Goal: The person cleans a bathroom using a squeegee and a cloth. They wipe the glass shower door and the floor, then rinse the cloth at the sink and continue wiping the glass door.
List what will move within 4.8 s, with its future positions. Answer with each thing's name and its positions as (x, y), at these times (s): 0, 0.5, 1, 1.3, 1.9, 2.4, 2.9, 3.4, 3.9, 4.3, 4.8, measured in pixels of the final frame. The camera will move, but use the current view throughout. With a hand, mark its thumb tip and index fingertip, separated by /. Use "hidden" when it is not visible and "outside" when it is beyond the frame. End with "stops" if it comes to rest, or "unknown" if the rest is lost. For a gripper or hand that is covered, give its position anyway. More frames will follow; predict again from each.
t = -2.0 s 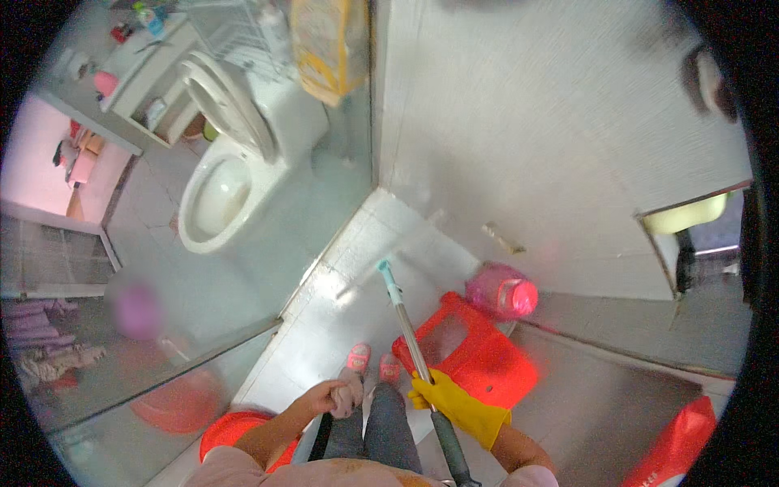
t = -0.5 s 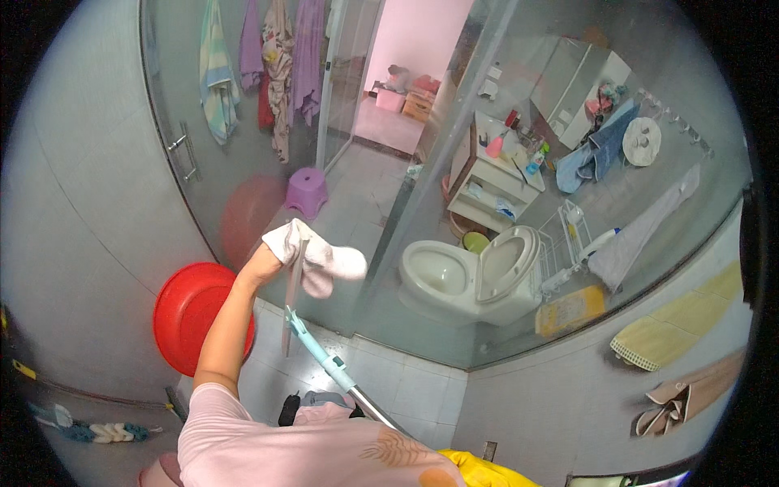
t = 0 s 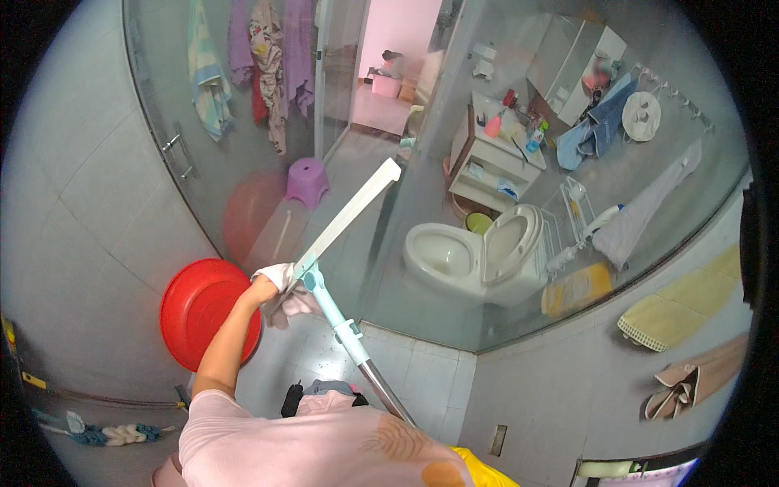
long-handled squeegee: (357, 351) (348, 354) (333, 342) (337, 336) (335, 337) (279, 308) (305, 326) (325, 339) (350, 352) (354, 357) (347, 353)
pale pink cloth: (290, 296) (262, 321) (249, 316) (248, 316) (210, 325) (187, 197) (193, 193) (216, 197) (270, 223) (310, 235) (303, 251)
sliding glass shower door: (280, 152) (280, 152) (280, 152) (280, 152) (280, 152) (267, 76) (300, 48) (339, 74) (384, 133) (439, 189) (471, 207)
left hand: (298, 273)/(300, 273) (248, 300)/(253, 304) (202, 304)/(213, 287) (197, 298)/(206, 293) (187, 286)/(188, 297) (177, 156)/(176, 164) (177, 149)/(181, 156) (204, 152)/(206, 161) (267, 164)/(264, 184) (323, 182)/(320, 200) (295, 208)/(297, 213)
right hand: (423, 438)/(419, 431) (378, 441)/(374, 434) (308, 457)/(305, 449) (387, 435)/(382, 427) (401, 408)/(402, 392) (320, 307)/(328, 296) (339, 334)/(348, 325) (356, 396)/(364, 387) (372, 409)/(376, 404) (371, 412)/(381, 408) (373, 403)/(377, 402)

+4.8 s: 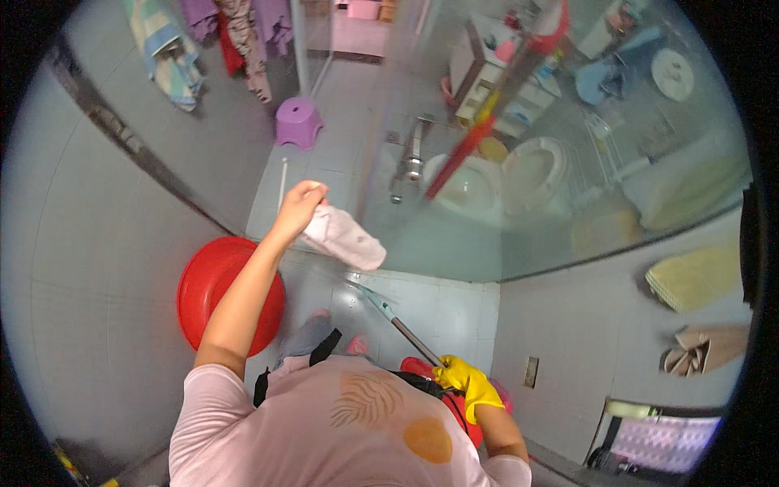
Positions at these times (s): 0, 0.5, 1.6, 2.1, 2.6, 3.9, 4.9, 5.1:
long-handled squeegee: (396, 321) (332, 225) (403, 140) (391, 45) outside (488, 15) (489, 22) (488, 22)
pale pink cloth: (342, 237) (214, 249) (280, 96) (323, 40) (383, 15) hidden hidden hidden
left hand: (320, 186)/(322, 190) (200, 222)/(204, 221) (272, 83)/(274, 86) (323, 33)/(323, 35) (388, 10)/(387, 14) (433, 2)/(436, 10) (420, 4)/(426, 11) outside/(422, 7)
right hand: (433, 370)/(434, 366) (362, 251)/(359, 258) (400, 145)/(399, 145) (389, 55)/(386, 60) (445, 2)/(446, 6) (462, 11)/(466, 17) (453, 11)/(453, 15) (449, 9)/(447, 14)

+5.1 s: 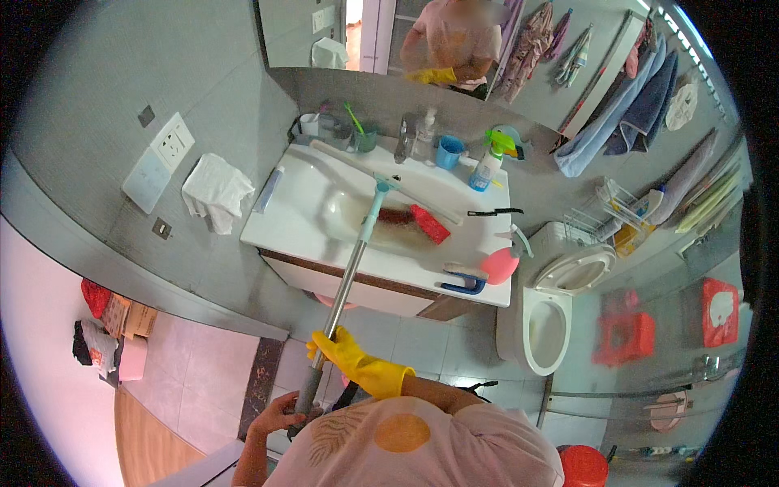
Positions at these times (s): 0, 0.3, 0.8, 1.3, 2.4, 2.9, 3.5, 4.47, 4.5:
long-handled squeegee: (363, 241) (332, 236) (332, 243) (359, 273) (202, 428) (192, 372) (204, 340) (209, 352) (211, 353)
pale pink cloth: hidden hidden hidden hidden (270, 439) (246, 380) (247, 353) (271, 358) (273, 357)
left hand: (306, 417)/(306, 392) (305, 398)/(306, 378) (293, 410)/(297, 394) (292, 417)/(297, 406) (219, 410)/(234, 408) (226, 355)/(234, 357) (225, 324)/(228, 325) (240, 353)/(246, 347) (240, 351)/(247, 344)
right hand: (316, 333)/(318, 333) (311, 315)/(315, 317) (300, 336)/(306, 341) (310, 345)/(308, 343) (292, 403)/(289, 396) (374, 393)/(382, 398) (364, 395)/(367, 398) stops

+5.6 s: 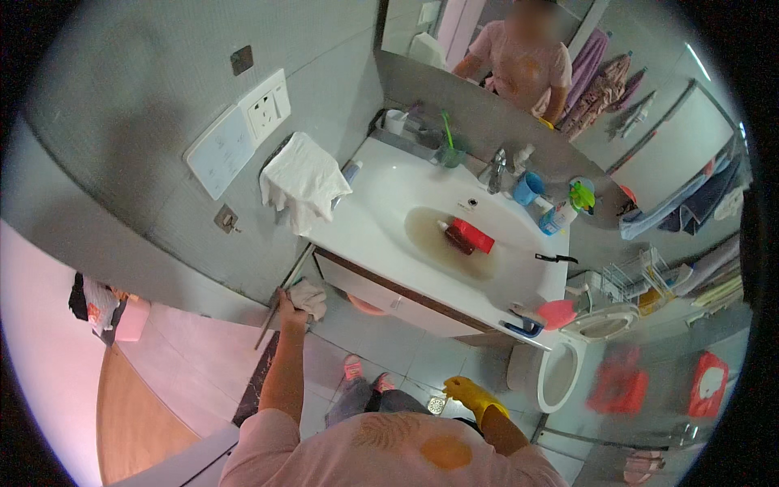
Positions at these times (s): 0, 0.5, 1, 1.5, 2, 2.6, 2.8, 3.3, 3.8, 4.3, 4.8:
long-handled squeegee: (284, 293) (300, 283) (307, 256) stops
pale pink cloth: (308, 298) (313, 311) (316, 346) (326, 367) (314, 344) (315, 358) (315, 371) (318, 350) stops
brown bottle with white cap: (458, 239) (458, 239) (458, 239) (444, 237) (452, 224) (372, 146) (360, 153) (361, 142) stops
red squeeze tube: (473, 235) (473, 235) (473, 235) (473, 235) hidden hidden hidden hidden (449, 249) (451, 228) (393, 132)
left hand: (279, 289)/(294, 282) (301, 294)/(310, 294) (305, 328)/(309, 329) (303, 356)/(306, 355) (295, 334)/(299, 333) (294, 353)/(298, 351) (293, 368)/(300, 366) (294, 348)/(298, 346) (290, 342)/(296, 343) (298, 343)/(300, 346) (297, 347)/(299, 347)
right hand: (447, 384)/(445, 386) (438, 384)/(438, 385) (464, 261)/(468, 254) (444, 233)/(450, 233) (454, 225)/(460, 222) (367, 157)/(368, 140) (361, 158)/(359, 145) (372, 144)/(370, 136) (449, 257)/(454, 249) (445, 218)/(451, 224) (390, 144)/(386, 140)

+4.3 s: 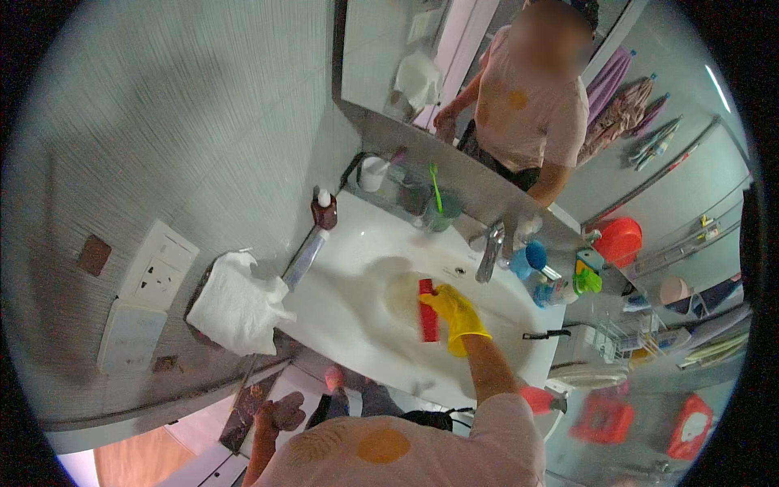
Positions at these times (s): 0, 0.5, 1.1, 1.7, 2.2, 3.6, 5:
pale pink cloth: (288, 412) (287, 412) (283, 411) (402, 383) (451, 311) (427, 315) (420, 309)
red squeeze tube: (428, 312) (367, 193) (350, 191) stops
left hand: (269, 401)/(272, 403) (268, 405)/(270, 405) (279, 401)/(281, 395) (396, 365)/(409, 344) (413, 309)/(413, 289) (400, 301)/(397, 293) (400, 308)/(401, 289)
right hand: (425, 294)/(432, 297) (367, 200)/(361, 198) (358, 233)/(347, 241) (436, 372)/(434, 361) (494, 313)/(491, 316) (450, 327)/(467, 311) (425, 320)/(432, 306)

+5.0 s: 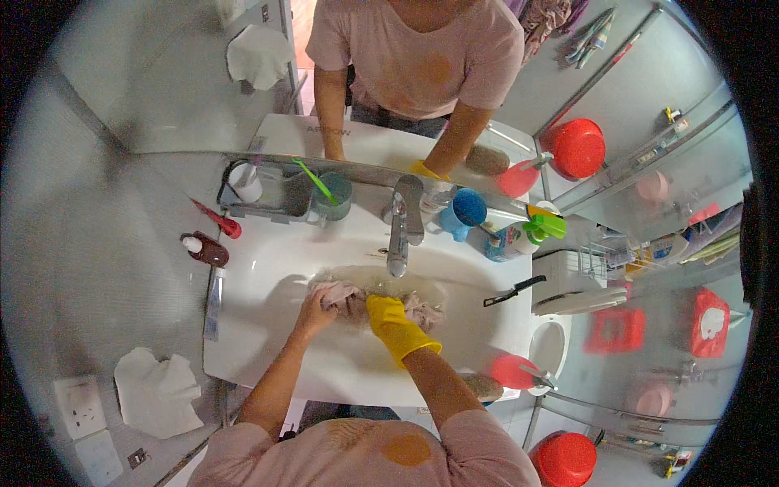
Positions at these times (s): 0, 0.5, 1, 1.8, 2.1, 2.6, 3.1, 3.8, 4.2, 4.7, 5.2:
pale pink cloth: (359, 302) (368, 298) (362, 313) (402, 324) (399, 316) (382, 294) (371, 309) (558, 479) outside outside (597, 482)
left hand: (335, 310)/(330, 288) (360, 316)/(360, 282) (371, 286)/(366, 272) (404, 292)/(410, 290) (421, 295)/(414, 286) (391, 291)/(383, 282) (358, 276)/(347, 265) (565, 476)/(572, 461) outside/(583, 476) outside/(587, 484) (608, 469)/(608, 467)
right hand: (369, 311)/(373, 293) (380, 313)/(385, 289) (371, 295)/(361, 291) (399, 316)/(382, 327) (376, 315)/(371, 317) (373, 315)/(378, 311) (401, 355)/(411, 336) outside/(553, 483) outside outside outside

